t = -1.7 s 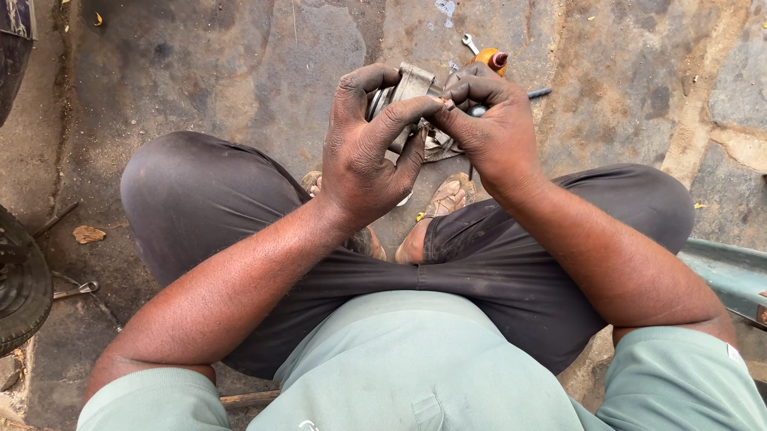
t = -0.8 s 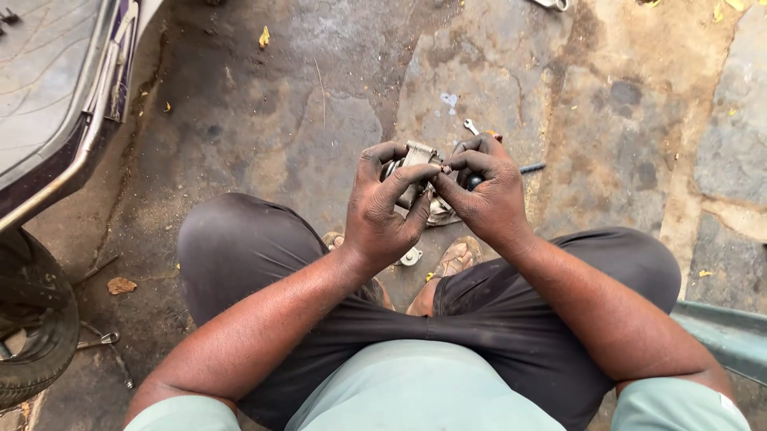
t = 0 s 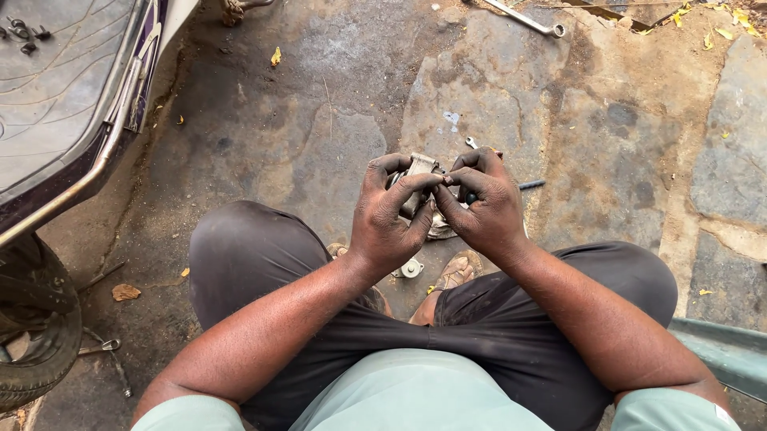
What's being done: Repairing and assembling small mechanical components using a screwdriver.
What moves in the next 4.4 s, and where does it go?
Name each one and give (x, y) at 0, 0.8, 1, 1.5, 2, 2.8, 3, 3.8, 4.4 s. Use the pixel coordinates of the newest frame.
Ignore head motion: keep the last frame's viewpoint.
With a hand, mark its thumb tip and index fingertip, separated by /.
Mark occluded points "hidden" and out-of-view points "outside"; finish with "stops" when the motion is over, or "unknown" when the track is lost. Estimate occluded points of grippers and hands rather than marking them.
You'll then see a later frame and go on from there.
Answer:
left hand: (431, 203)/(435, 178) (430, 205)/(433, 176) (427, 203)/(429, 175) (428, 206)/(433, 179) (427, 205)/(431, 177) (430, 202)/(430, 175) (427, 203)/(427, 173) (406, 187)/(403, 149) (412, 196)/(415, 160)

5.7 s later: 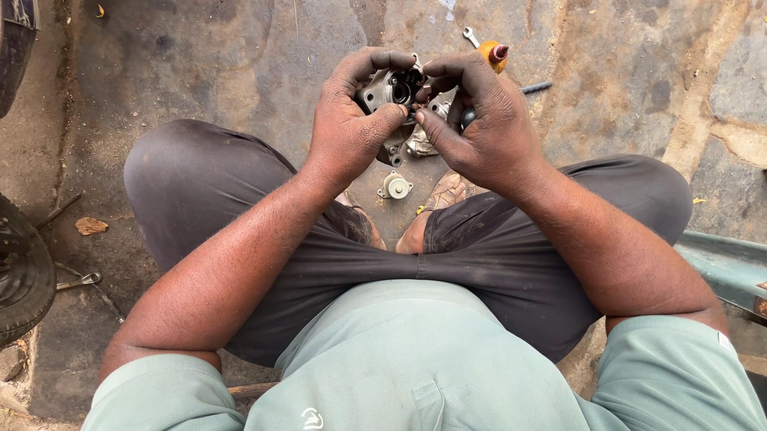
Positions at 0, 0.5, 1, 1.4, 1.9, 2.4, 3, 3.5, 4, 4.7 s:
green-handled screwdriver: (467, 119) (465, 120) (466, 122) (506, 108) (567, 95) (546, 96) (520, 95) (514, 119) (518, 123) (510, 123)
left hand: (402, 113)/(405, 65) (397, 109)/(401, 59) (399, 110)/(402, 59) (413, 106)/(405, 58) (418, 114)/(407, 59) (419, 117)/(410, 63) (416, 111)/(407, 64) (414, 101)/(412, 68) (411, 95)/(411, 74) (406, 90)/(408, 75)
right hand: (423, 115)/(432, 74) (420, 117)/(425, 61) (418, 118)/(422, 66) (507, 106)/(499, 39) (636, 90)/(691, 60) (595, 89)/(640, 64) (534, 111)/(591, 55) (509, 148)/(577, 75) (489, 168)/(545, 99) (483, 156)/(525, 90)

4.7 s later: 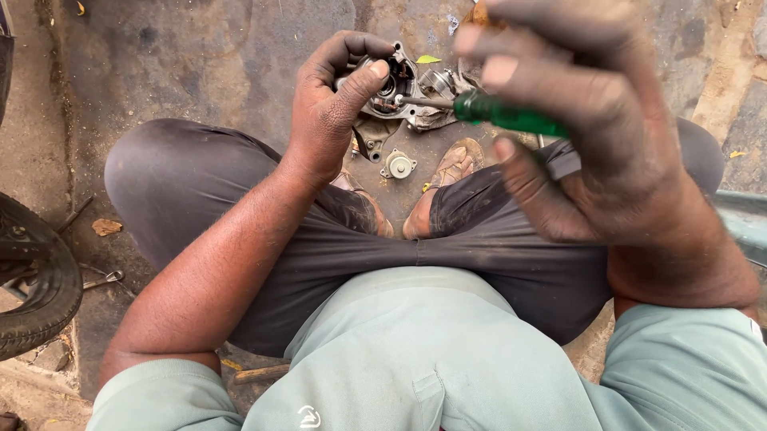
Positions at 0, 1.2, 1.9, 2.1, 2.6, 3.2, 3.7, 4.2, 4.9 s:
green-handled screwdriver: (477, 109) (465, 126) (509, 131) (505, 136) (503, 114) (518, 112) (522, 113) (499, 109) (486, 102)
left hand: (381, 71)/(385, 53) (371, 66)/(376, 52) (373, 77)/(380, 65) (375, 78)/(380, 64) (395, 101)/(383, 51) (404, 111)/(389, 48) (403, 114)/(390, 55) (398, 112)/(387, 53) (397, 111)/(389, 62)
right hand: (456, 146)/(485, 71) (440, 172)/(474, 112) (528, 141)/(587, 105) (522, 148)/(573, 111) (518, 136)/(576, 102) (536, 128)/(594, 91) (541, 130)/(600, 90) (472, 148)/(556, 43) (481, 124)/(537, 5)

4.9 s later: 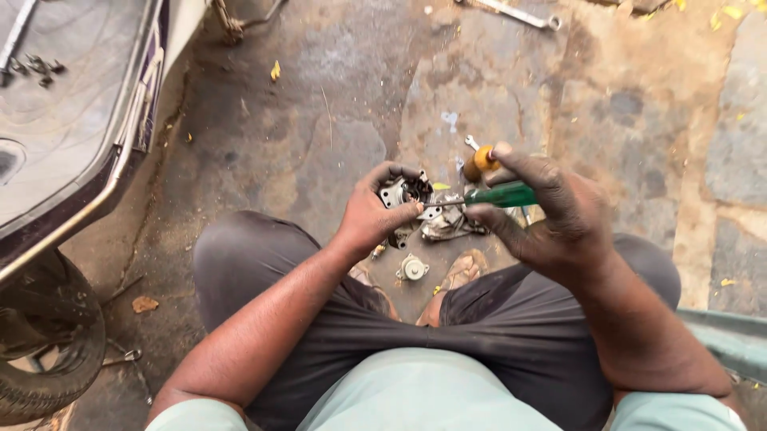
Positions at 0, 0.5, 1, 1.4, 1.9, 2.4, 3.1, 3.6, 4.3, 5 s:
grey metal starter motor housing: (406, 201) (405, 199) (405, 197) (405, 196) (403, 197) (402, 197) (392, 182) (338, 149) stops
green-handled screwdriver: (479, 199) (476, 195) (466, 203) (465, 203) (460, 201) (463, 200) (447, 193) (421, 201) (405, 198) (406, 208)
left hand: (420, 211)/(416, 180) (417, 207)/(413, 177) (419, 205)/(414, 177) (418, 203)/(413, 175) (416, 202)/(410, 174) (415, 201)/(409, 173) (388, 161)/(385, 144) (339, 130)/(336, 126) (329, 134)/(330, 127) (321, 135)/(327, 131)
right hand: (478, 215)/(502, 150) (482, 203)/(503, 140) (465, 220)/(480, 170) (467, 215)/(472, 169) (460, 213)/(473, 163) (465, 214)/(481, 162) (458, 204)/(470, 172) (437, 223)/(443, 214) (417, 212)/(407, 192) (412, 220)/(404, 208)

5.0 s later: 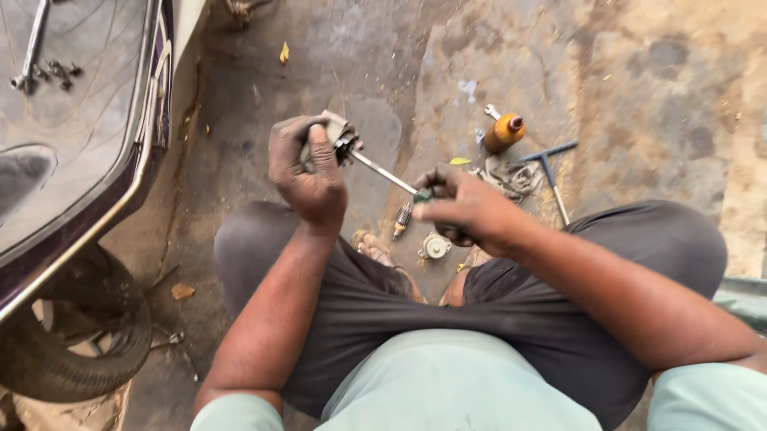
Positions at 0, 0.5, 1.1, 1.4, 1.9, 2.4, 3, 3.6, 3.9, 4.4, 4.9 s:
grey metal starter motor housing: (333, 139) (333, 145) (329, 145) (331, 139) (332, 136) (416, 177) (359, 156) (344, 148) (344, 148) (348, 151) (351, 150)
green-handled screwdriver: (413, 192) (411, 195) (409, 194) (392, 189) (433, 155) (456, 152) (435, 162) (395, 196) (394, 195) (388, 191) (390, 188)
left hand: (313, 127)/(319, 121) (313, 129)/(317, 125) (315, 127)/(318, 129) (315, 120)/(318, 124) (297, 119)/(312, 110) (398, 146)/(425, 154) (334, 131)/(370, 132) (308, 135)/(330, 132) (308, 135)/(331, 131) (314, 135)/(337, 134) (318, 134)/(337, 135)
right hand: (420, 205)/(412, 192) (416, 206)/(407, 194) (410, 213)/(407, 196) (404, 204)/(394, 187) (426, 174)/(427, 166) (433, 171)/(430, 155) (445, 184)/(435, 158) (408, 215)/(391, 188) (407, 216)/(391, 189) (418, 212)/(391, 193) (420, 210)/(396, 192)

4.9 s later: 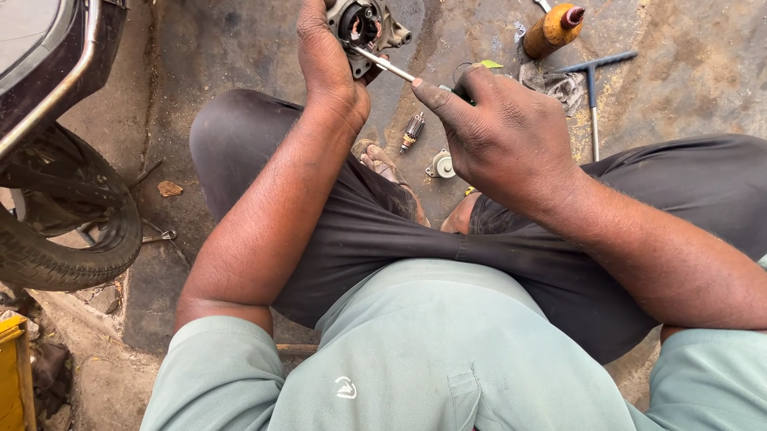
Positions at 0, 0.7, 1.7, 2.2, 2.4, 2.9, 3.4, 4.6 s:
grey metal starter motor housing: (362, 28) (364, 26) (365, 29) (368, 21) (361, 20) (348, 14) (362, 33) (383, 32)
green-handled screwdriver: (413, 80) (416, 77) (417, 80) (414, 97) (419, 94) (407, 84) (460, 45) (434, 70)
left hand: outside/(345, 4) outside/(347, 3) outside/(353, 8) outside/(354, 5) outside outside outside outside
right hand: (448, 116)/(421, 87) (443, 111)/(424, 85) (449, 114)/(427, 88) (432, 128)/(417, 95) (425, 121)/(414, 89) (414, 102)/(401, 81) (469, 81)/(464, 41) (464, 98)/(433, 72)

